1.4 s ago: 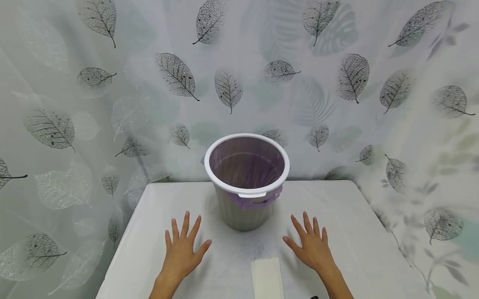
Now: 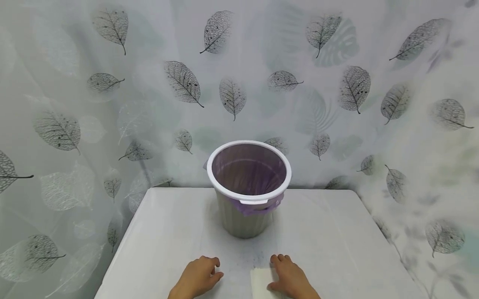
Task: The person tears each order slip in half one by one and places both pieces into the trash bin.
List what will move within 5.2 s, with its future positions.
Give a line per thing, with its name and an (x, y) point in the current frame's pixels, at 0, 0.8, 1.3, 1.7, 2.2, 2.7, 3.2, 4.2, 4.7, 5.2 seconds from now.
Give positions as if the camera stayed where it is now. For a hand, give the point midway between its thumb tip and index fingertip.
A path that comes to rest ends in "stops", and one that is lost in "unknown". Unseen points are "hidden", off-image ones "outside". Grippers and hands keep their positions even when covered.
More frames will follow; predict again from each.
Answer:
white paper order slip: (261, 284) (264, 280) (261, 279) (249, 256) (246, 261) (247, 259) (248, 264) (251, 254) (254, 249) (266, 244)
left hand: (223, 273) (231, 271) (240, 259) (240, 254) (240, 252) (244, 252) (248, 253) (239, 244) (236, 241) (232, 239)
right hand: (272, 277) (276, 270) (275, 262) (270, 242) (251, 244) (250, 250) (249, 253) (261, 239) (263, 236) (269, 232)

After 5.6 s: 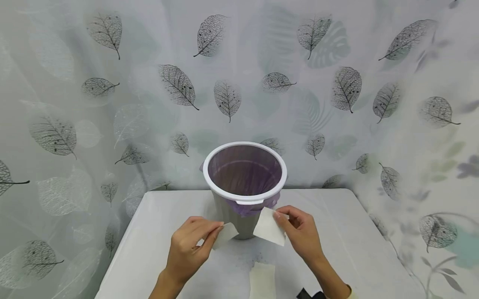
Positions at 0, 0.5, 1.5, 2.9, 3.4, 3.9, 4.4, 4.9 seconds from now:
white paper order slip: (269, 228) (270, 183) (228, 174) hidden hidden hidden hidden hidden
white paper order slip: (263, 282) (263, 282) (263, 282) (263, 282) (260, 282) (261, 282) (254, 263) (246, 246)
left hand: (221, 224) (221, 176) (225, 171) (244, 264) (249, 274) (247, 266) (246, 255) (241, 236)
right hand: (276, 215) (278, 174) (271, 172) (265, 268) (268, 276) (268, 273) (267, 252) (261, 235)

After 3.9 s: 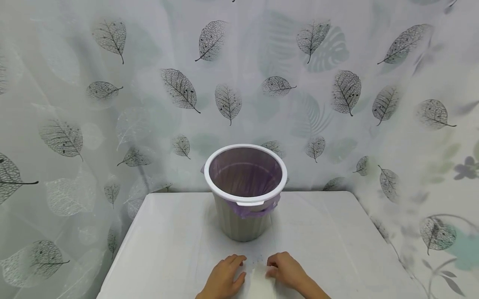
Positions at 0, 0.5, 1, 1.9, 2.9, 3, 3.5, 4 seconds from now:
white paper order slip: (261, 282) (254, 263) (246, 246) (245, 239) (246, 235) (246, 234) (248, 228) (263, 220)
left hand: (248, 267) (246, 256) (242, 237) (244, 230) (237, 223) (236, 224) (229, 221) (213, 206)
right hand: (269, 275) (268, 254) (261, 236) (247, 229) (256, 221) (257, 221) (262, 217) (272, 205)

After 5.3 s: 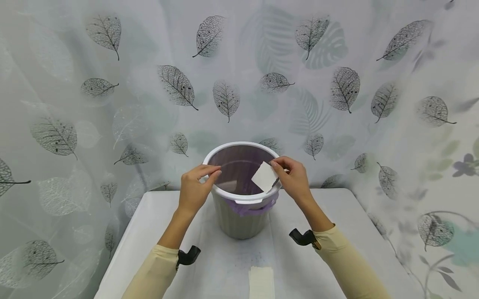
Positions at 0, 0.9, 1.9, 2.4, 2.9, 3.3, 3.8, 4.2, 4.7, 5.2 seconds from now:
white paper order slip: (261, 283) (261, 283) (261, 283) (259, 284) (258, 284) (251, 267) (243, 245) (242, 245) (243, 244) (248, 245)
left hand: (222, 170) (223, 208) (240, 258) (239, 261) (241, 263) (246, 257) (239, 234) (241, 234) (244, 234) (245, 232)
right hand: (274, 163) (289, 194) (262, 262) (264, 275) (262, 271) (262, 250) (255, 233) (246, 233) (247, 233) (251, 227)

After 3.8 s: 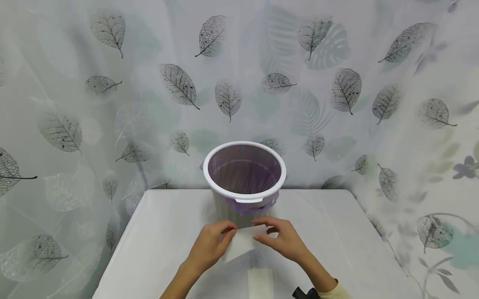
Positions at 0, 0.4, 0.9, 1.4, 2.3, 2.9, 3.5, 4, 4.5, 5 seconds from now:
white paper order slip: (243, 243) (242, 242) (244, 241) (248, 242) (248, 231) (251, 229) (264, 222) (268, 194) (265, 175) (261, 169)
left hand: (239, 233) (241, 232) (244, 232) (245, 230) (237, 224) (233, 223) (221, 216) (219, 195) (224, 170) (227, 166)
right hand: (255, 232) (247, 231) (247, 231) (251, 226) (261, 220) (262, 217) (270, 212) (278, 184) (275, 166) (270, 161)

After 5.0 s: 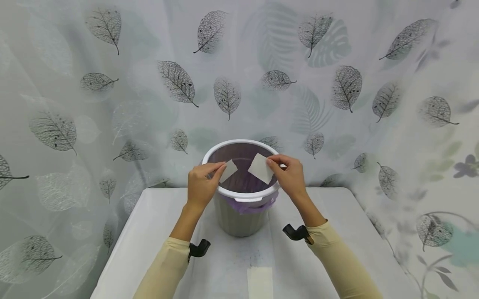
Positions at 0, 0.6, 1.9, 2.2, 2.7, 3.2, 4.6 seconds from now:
white paper order slip: (260, 283) (260, 283) (260, 283) (257, 281) (248, 275) (244, 273) (248, 242)
left hand: (227, 165) (222, 169) (239, 246) (242, 257) (246, 261) (242, 271) (247, 233)
right hand: (269, 160) (272, 164) (258, 256) (261, 273) (259, 264) (260, 245) (255, 226)

